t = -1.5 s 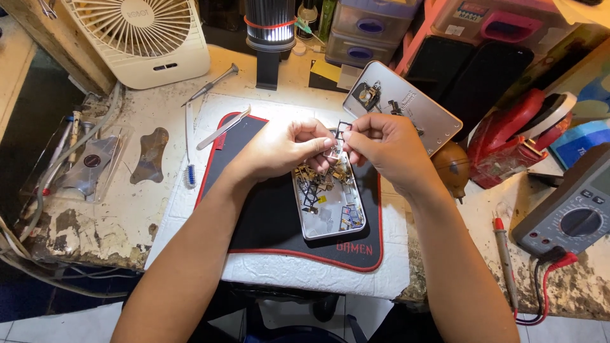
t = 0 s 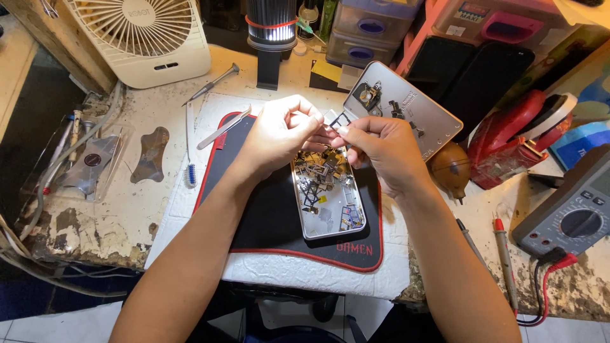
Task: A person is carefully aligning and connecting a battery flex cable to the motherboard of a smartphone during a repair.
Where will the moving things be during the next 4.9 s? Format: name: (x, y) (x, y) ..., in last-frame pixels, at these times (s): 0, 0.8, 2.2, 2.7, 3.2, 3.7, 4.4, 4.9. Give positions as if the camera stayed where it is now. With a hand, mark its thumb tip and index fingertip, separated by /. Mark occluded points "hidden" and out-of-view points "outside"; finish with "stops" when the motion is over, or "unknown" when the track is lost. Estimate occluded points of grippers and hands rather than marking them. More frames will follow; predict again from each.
left hand: (326, 119)/(328, 122) (328, 117)/(329, 123) (328, 120)/(331, 123) (330, 124)/(327, 129) (329, 127)/(327, 133) (333, 129)/(331, 132) (335, 134)/(334, 133) (335, 137)/(332, 140)
right hand: (344, 130)/(343, 137) (344, 129)/(342, 133) (345, 130)/(343, 131) (345, 131)/(343, 133) (341, 139)/(342, 141) (341, 136)/(340, 137) (339, 132)/(334, 133) (335, 130)/(334, 147)

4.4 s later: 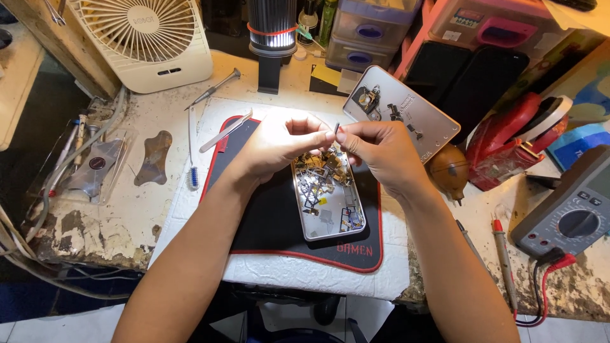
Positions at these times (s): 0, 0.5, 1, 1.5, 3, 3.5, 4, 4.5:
right hand: (339, 134)/(334, 135) (334, 133)/(334, 149) (339, 137)/(343, 153) (338, 139)/(337, 148) (339, 132)/(335, 140) stops

